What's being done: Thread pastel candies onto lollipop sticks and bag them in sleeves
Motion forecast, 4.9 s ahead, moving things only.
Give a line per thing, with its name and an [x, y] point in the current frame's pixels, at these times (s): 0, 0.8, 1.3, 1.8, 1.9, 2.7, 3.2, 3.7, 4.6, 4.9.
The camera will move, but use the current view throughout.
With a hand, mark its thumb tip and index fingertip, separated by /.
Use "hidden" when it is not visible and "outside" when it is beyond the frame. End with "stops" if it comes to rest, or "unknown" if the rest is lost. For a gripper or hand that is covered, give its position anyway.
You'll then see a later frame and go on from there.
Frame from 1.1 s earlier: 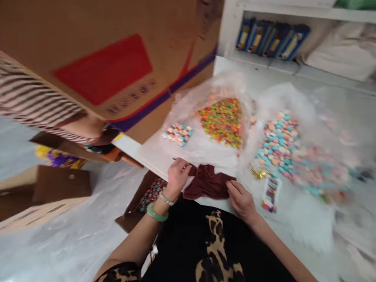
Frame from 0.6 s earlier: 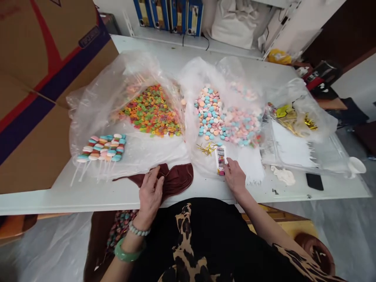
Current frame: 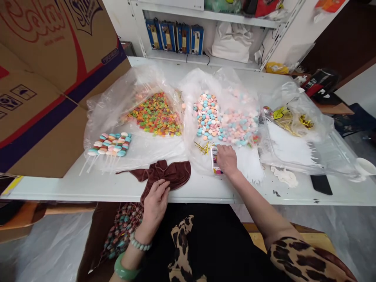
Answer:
clear printed candy sleeve: [216, 160] [217, 161] [223, 162] [231, 155] [230, 155] [167, 167] [154, 183] [155, 199] [139, 184] [134, 184]
left hand: [168, 187]/[170, 183] [178, 203]/[181, 200] [194, 185]/[199, 181] [203, 153]/[204, 155] [202, 153]/[205, 154] [174, 165]/[174, 166] [157, 170]/[158, 174] [148, 172]/[152, 178] [153, 174]/[156, 176] [148, 173]/[154, 175]
right hand: [219, 152]/[217, 150] [218, 161]/[221, 157] [228, 161]/[226, 160] [232, 156]/[231, 158] [232, 156]/[231, 157] [179, 170]/[182, 167] [169, 179]/[172, 174] unknown

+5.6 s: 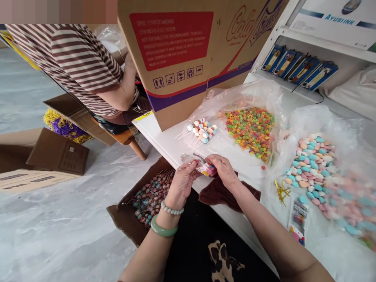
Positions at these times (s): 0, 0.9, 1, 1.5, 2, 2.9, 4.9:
clear printed candy sleeve: [199, 164] [190, 160] [193, 160] [202, 163] [204, 155] [221, 170] [230, 128]
pastel candy skewer: [209, 133] [221, 134] [227, 138] [238, 163] [236, 156] [230, 168] hidden
left hand: [197, 161]/[197, 163] [190, 157]/[189, 160] [193, 157]/[192, 159] [207, 164]/[205, 159] [208, 152]/[205, 144] [233, 152]/[230, 157] [234, 130]/[233, 131]
right hand: [209, 156]/[206, 164] [229, 151]/[230, 152] [237, 160]/[236, 160] [262, 190]/[258, 189] [256, 179]/[254, 179] [242, 181]/[240, 185] unknown

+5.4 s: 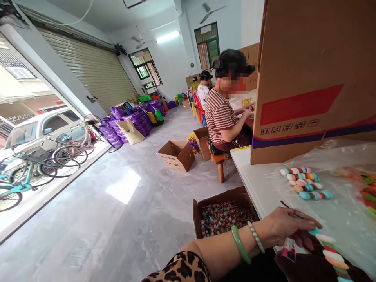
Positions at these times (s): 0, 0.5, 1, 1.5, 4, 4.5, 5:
clear printed candy sleeve: [291, 239] [289, 253] [313, 262] [315, 266] hidden hidden hidden
left hand: [316, 228]/[322, 228] [318, 239]/[318, 241] [331, 238]/[331, 247] [337, 243]/[334, 249] unknown

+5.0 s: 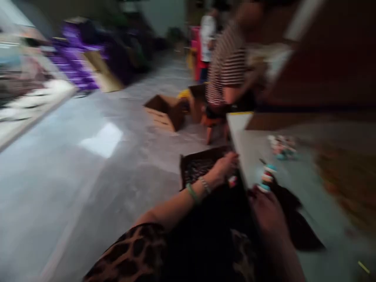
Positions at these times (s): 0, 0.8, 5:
dark brown cloth: [291, 215] [283, 204] [282, 198]

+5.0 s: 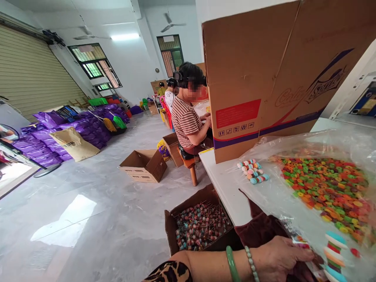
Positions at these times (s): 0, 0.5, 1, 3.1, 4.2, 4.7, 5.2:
clear printed candy sleeve: [303, 247] [297, 241] [292, 234] [294, 239] [285, 225] [289, 228] [293, 233]
pastel candy skewer: hidden hidden [321, 244] [321, 243] [313, 269] [315, 268] [308, 268]

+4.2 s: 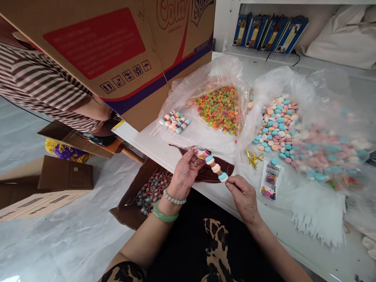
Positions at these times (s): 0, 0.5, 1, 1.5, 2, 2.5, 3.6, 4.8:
left hand: [192, 149]/[195, 149] [195, 150]/[197, 151] [198, 150]/[200, 153] [199, 153]/[201, 156] [206, 157]/[205, 154] [207, 158]/[207, 156] [209, 159]/[211, 161] [213, 159]/[213, 157]

